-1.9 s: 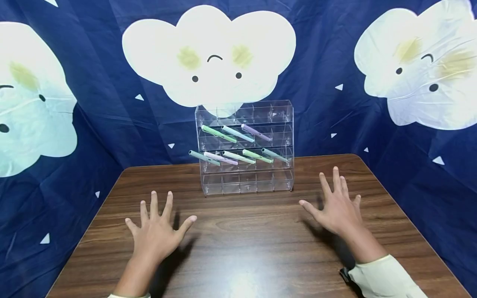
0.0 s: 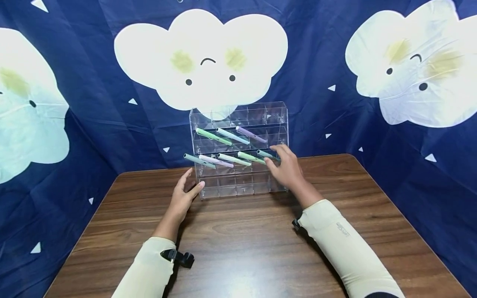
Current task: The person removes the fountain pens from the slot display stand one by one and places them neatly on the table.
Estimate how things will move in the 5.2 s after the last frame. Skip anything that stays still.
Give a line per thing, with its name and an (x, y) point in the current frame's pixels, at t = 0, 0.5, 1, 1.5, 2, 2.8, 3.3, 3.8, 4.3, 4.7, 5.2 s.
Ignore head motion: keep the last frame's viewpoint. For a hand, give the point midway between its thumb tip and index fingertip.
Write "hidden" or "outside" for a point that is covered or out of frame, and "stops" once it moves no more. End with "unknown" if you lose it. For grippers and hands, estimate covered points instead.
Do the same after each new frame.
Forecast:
teal fountain pen: (269, 156) (269, 156) (269, 156) (270, 155) (269, 152) (266, 144) (263, 146) (255, 162) (244, 180) (236, 192) (227, 208)
right hand: (262, 153) (260, 155) (260, 156) (260, 156) (261, 152) (259, 144) (255, 145) (248, 161) (237, 166) (228, 176) (218, 194)

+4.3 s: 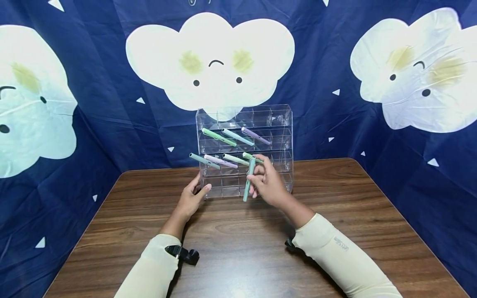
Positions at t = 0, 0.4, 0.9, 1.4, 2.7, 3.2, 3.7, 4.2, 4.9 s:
teal fountain pen: (249, 180) (241, 192) (231, 208) (221, 222) (218, 229) stops
right hand: (243, 166) (233, 176) (222, 194) (210, 207) (207, 216) (207, 216) (208, 214) (212, 211) (223, 192)

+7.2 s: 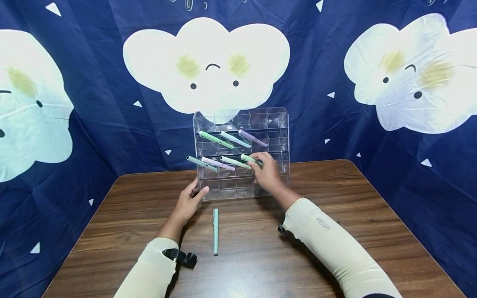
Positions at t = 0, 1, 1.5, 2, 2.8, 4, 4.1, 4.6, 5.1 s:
light green fountain pen: (254, 162) (255, 153) (256, 147) (251, 155) (239, 189) (231, 223) (230, 224) (229, 228) (227, 231)
right hand: (242, 161) (246, 151) (247, 145) (243, 152) (231, 172) (221, 210) (220, 211) (218, 215) (217, 219)

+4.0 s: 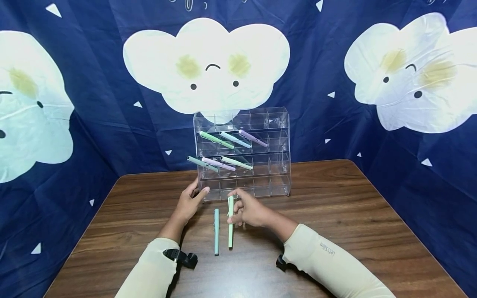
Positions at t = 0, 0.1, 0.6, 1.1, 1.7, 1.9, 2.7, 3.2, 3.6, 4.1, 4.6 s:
light green fountain pen: (231, 223) (230, 224) (229, 228) (227, 231) stops
right hand: (221, 210) (221, 212) (219, 215) (218, 219) (216, 220) (216, 219) (217, 216) (218, 212) (216, 192) (223, 167) (225, 161)

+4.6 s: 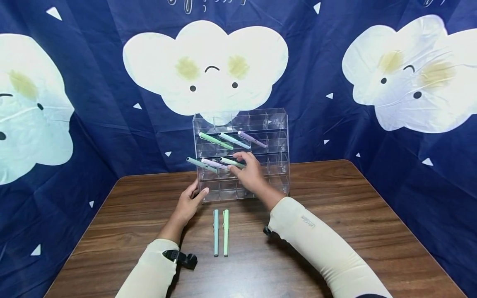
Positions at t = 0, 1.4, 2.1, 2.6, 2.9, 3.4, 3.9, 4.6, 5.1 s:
pale mint-white fountain pen: (236, 164) (236, 160) (240, 149) (242, 146) (239, 160) (237, 184) (237, 205) (235, 226) (235, 228)
right hand: (224, 162) (224, 158) (229, 146) (232, 142) (229, 156) (228, 177) (229, 188) (227, 211) (226, 214)

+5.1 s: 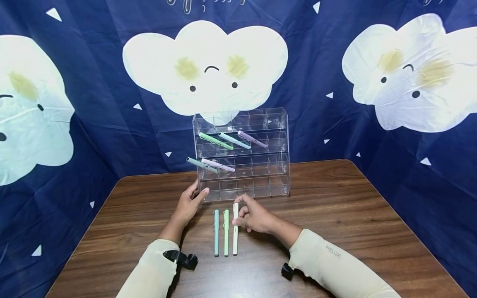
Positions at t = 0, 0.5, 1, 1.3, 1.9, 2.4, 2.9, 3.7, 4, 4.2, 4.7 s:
right hand: (227, 214) (225, 216) (224, 218) (225, 217) (225, 215) (227, 211) (225, 198) (212, 171) (210, 165) (209, 163) (207, 163)

